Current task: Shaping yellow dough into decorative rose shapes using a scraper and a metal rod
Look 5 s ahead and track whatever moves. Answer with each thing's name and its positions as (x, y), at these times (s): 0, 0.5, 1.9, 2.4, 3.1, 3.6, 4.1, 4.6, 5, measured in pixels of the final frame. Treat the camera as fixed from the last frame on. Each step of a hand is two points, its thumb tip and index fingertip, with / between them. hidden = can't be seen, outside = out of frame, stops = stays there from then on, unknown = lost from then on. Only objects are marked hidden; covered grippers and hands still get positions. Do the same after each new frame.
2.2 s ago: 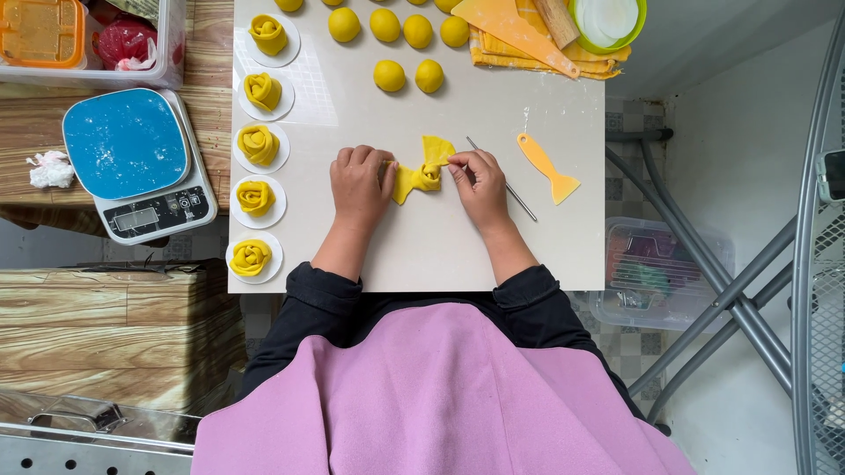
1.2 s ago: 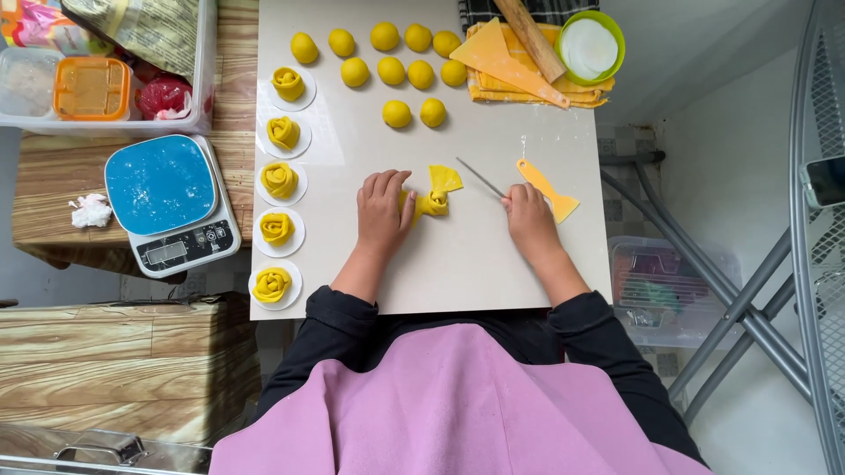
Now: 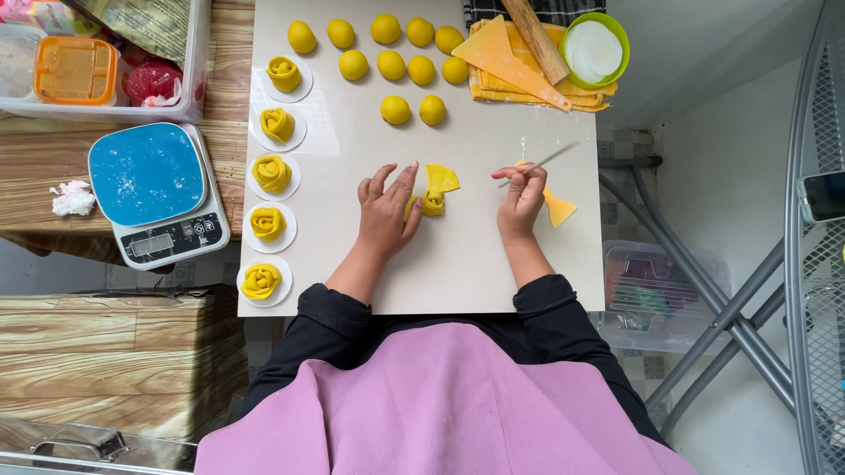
thin metal rod: (539, 165) (485, 175) (465, 178) (460, 166) (451, 169) (454, 164) (454, 151) (452, 135) (449, 136)
left hand: (418, 200)/(418, 166) (432, 188)/(432, 185) (436, 208)/(428, 179) (440, 215)/(427, 178) (440, 219)/(424, 173) (439, 212)/(423, 173) (437, 193)/(416, 157) (435, 185)/(408, 147) (422, 181)/(408, 153)
right hand: (522, 175)/(517, 171) (469, 177)/(484, 172) (446, 202)/(443, 174) (439, 186)/(435, 158) (438, 170)/(436, 146) (447, 191)/(440, 166) (438, 170)/(432, 148) (425, 155)/(429, 132) (432, 156)/(440, 155)

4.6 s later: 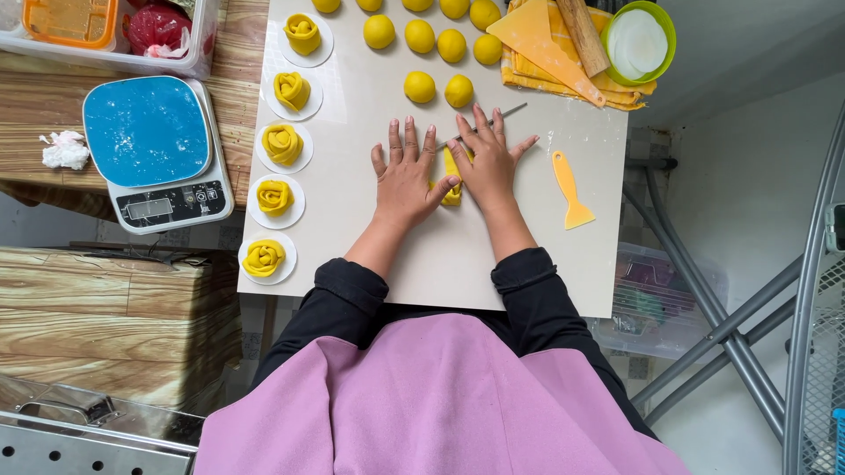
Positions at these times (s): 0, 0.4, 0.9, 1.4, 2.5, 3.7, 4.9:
left hand: (458, 176)/(433, 131) (446, 170)/(432, 138) (442, 166)/(435, 147) (448, 163)/(456, 150) (446, 169)/(450, 168) (443, 173)/(447, 174) (443, 177)/(442, 179)
right hand: (451, 141)/(457, 117) (457, 143)/(466, 143) (455, 150)/(459, 155) (451, 157)/(452, 158) (464, 185)/(465, 186) (459, 190)/(458, 188) (458, 191)/(461, 190)

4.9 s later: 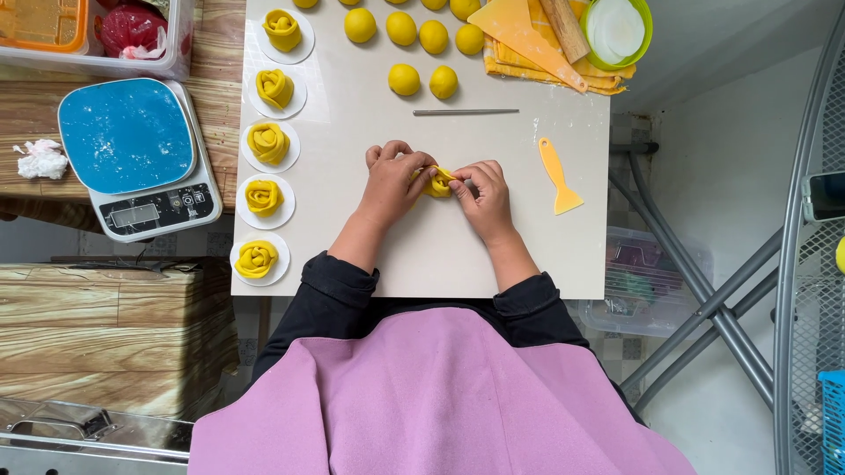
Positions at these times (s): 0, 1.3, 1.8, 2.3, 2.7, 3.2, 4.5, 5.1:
left hand: (432, 167)/(432, 169) (424, 167)/(429, 164) (424, 169)/(431, 163) (423, 170)/(431, 163) (421, 171)/(427, 161) (426, 176)/(425, 178) (423, 211)/(425, 176) (427, 211)/(423, 175)
right hand: (449, 180)/(452, 179) (449, 184)/(454, 175) (446, 184)/(453, 174) (450, 187)/(457, 183) (446, 188)/(457, 183) (449, 184)/(458, 183) (465, 166)/(466, 172) (463, 170)/(467, 175)

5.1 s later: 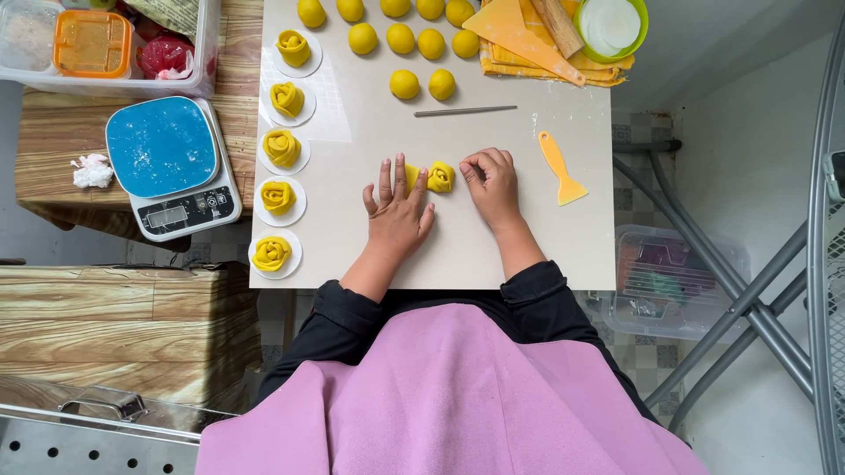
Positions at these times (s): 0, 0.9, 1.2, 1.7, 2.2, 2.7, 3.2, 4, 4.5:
left hand: (430, 206)/(425, 172) (427, 204)/(422, 173) (427, 202)/(421, 173) (428, 202)/(420, 171) (430, 199)/(417, 169) (431, 197)/(414, 168) (430, 198)/(411, 167) (432, 196)/(406, 166) (429, 196)/(402, 165)

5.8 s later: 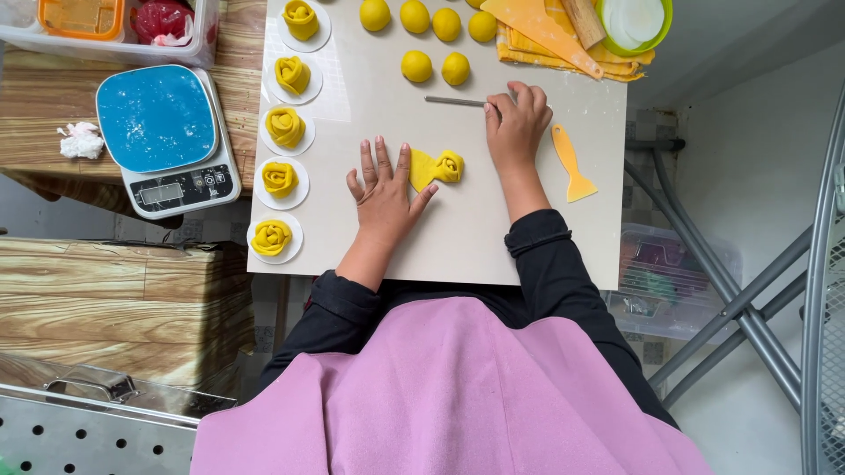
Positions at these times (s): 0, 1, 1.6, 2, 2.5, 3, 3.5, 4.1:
thin metal rod: (475, 104) hidden hidden (440, 195) (423, 189) (420, 208) (417, 202) (416, 187)
left hand: (436, 187)/(405, 146) (435, 187)/(409, 145) (459, 203)/(441, 161) (443, 215)/(430, 164) (430, 219)/(412, 169) (425, 226)/(406, 179) (404, 210)/(399, 176) (420, 213)/(438, 174)
right hand: (492, 102)/(489, 104) (447, 200)/(441, 189) (464, 209)/(463, 198) (443, 208)/(451, 207) (439, 212)/(441, 210) (429, 225)/(430, 213) (432, 226)/(441, 227) (440, 215)/(448, 211)

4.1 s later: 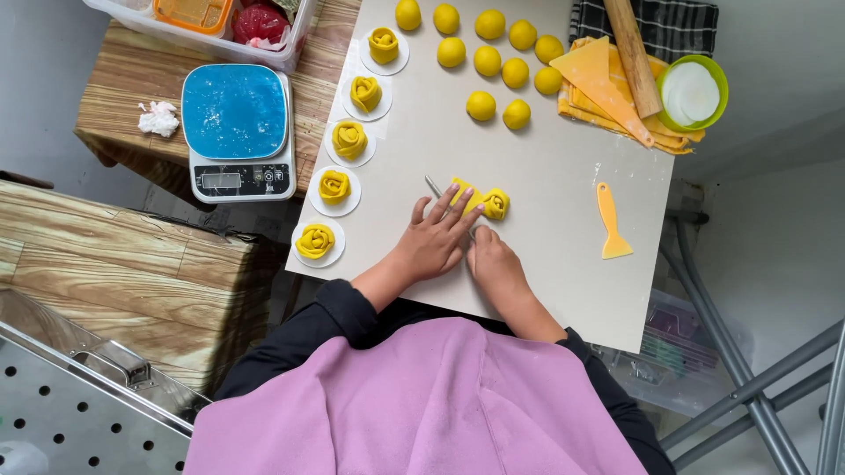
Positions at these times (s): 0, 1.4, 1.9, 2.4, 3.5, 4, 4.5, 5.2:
thin metal rod: (457, 216) (455, 209) (445, 237) hidden (408, 238) stops
left hand: (456, 242)/(482, 208) (451, 243)/(455, 202) (434, 248)/(429, 221) (432, 246)/(425, 226) (491, 221)/(486, 214) (497, 226)/(489, 215) (496, 229)/(487, 211) (499, 236)/(482, 213)
right hand: (473, 247)/(480, 244) (460, 256)/(453, 231) (457, 253)/(454, 250) (461, 185)/(445, 185) (484, 180)/(486, 188) (488, 184)/(485, 187) (501, 184)/(498, 184) (520, 199)/(513, 187)

